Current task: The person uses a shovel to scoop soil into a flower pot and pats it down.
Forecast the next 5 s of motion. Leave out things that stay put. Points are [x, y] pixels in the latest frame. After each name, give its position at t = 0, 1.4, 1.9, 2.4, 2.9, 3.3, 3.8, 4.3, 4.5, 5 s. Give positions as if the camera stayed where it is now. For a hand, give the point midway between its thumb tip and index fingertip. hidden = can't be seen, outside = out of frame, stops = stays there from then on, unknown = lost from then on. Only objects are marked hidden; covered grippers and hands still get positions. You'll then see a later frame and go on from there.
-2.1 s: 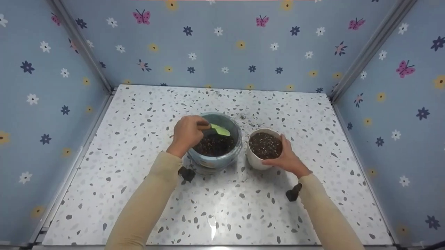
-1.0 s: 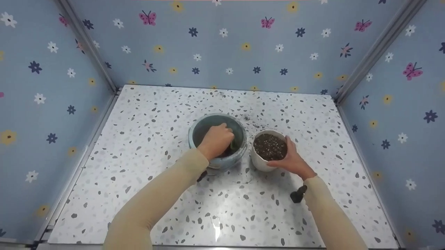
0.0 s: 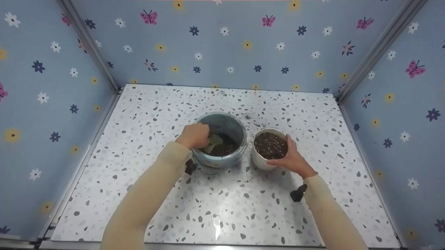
small green shovel with wooden handle: [212, 142] [217, 137] [215, 129] [238, 127] [256, 135] [258, 135] [255, 133] [252, 132] [253, 132] [236, 125]
left hand: [201, 136] [205, 134] [204, 128] [227, 124] [244, 134] [248, 133] [243, 131] [241, 127] [241, 127] [221, 120]

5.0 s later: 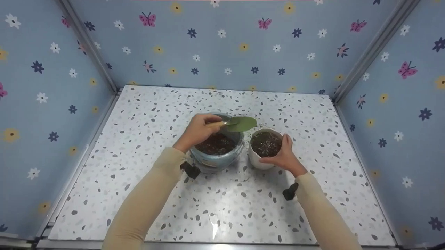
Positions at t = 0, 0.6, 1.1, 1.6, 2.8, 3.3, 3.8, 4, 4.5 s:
small green shovel with wooden handle: [233, 124] [209, 128] [211, 132] [211, 144] [212, 135] [218, 127] [249, 137] [253, 139] [258, 139]
left hand: [218, 120] [197, 122] [200, 125] [202, 135] [199, 133] [205, 125] [236, 133] [241, 136] [246, 134]

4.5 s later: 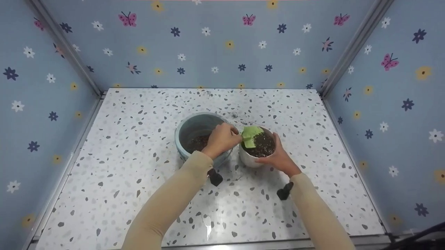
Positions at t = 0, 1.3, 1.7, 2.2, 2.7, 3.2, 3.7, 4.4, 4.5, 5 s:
small green shovel with wooden handle: [248, 138] [243, 131] [218, 123] [198, 129] [202, 134] [203, 135] [203, 145] [208, 147] [208, 147] [208, 142]
left hand: [235, 133] [228, 127] [204, 119] [187, 123] [190, 127] [191, 130] [191, 138] [196, 143] stops

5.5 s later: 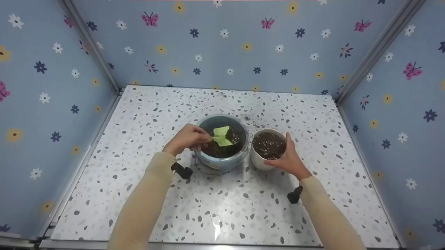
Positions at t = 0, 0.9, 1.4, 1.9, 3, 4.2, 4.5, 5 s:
small green shovel with wooden handle: [219, 138] [248, 133] [254, 134] [263, 140] [231, 126] [216, 147] [216, 147] [222, 148]
left hand: [207, 133] [236, 131] [243, 131] [250, 134] [218, 120] [204, 138] [203, 139] [210, 142]

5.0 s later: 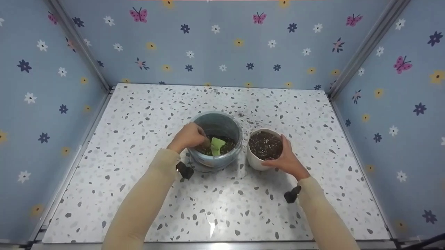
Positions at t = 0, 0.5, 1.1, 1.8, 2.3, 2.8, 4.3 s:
small green shovel with wooden handle: [215, 145] [216, 142] [213, 135] [220, 126] [244, 131] [251, 134] [256, 135]
left hand: [202, 140] [203, 137] [200, 130] [205, 121] [229, 126] [239, 129] [243, 130]

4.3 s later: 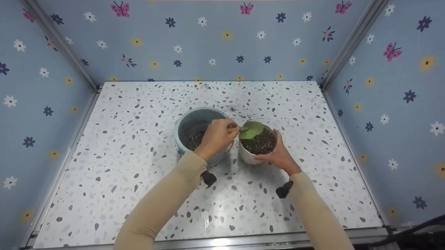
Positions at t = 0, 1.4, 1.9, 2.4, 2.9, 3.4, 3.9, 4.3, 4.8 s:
small green shovel with wooden handle: [246, 130] [205, 125] [213, 135] [198, 133] [198, 140] [205, 142] [207, 141] [207, 138] [202, 131]
left hand: [233, 125] [191, 118] [201, 129] [187, 129] [185, 134] [191, 136] [194, 136] [193, 134] [187, 127]

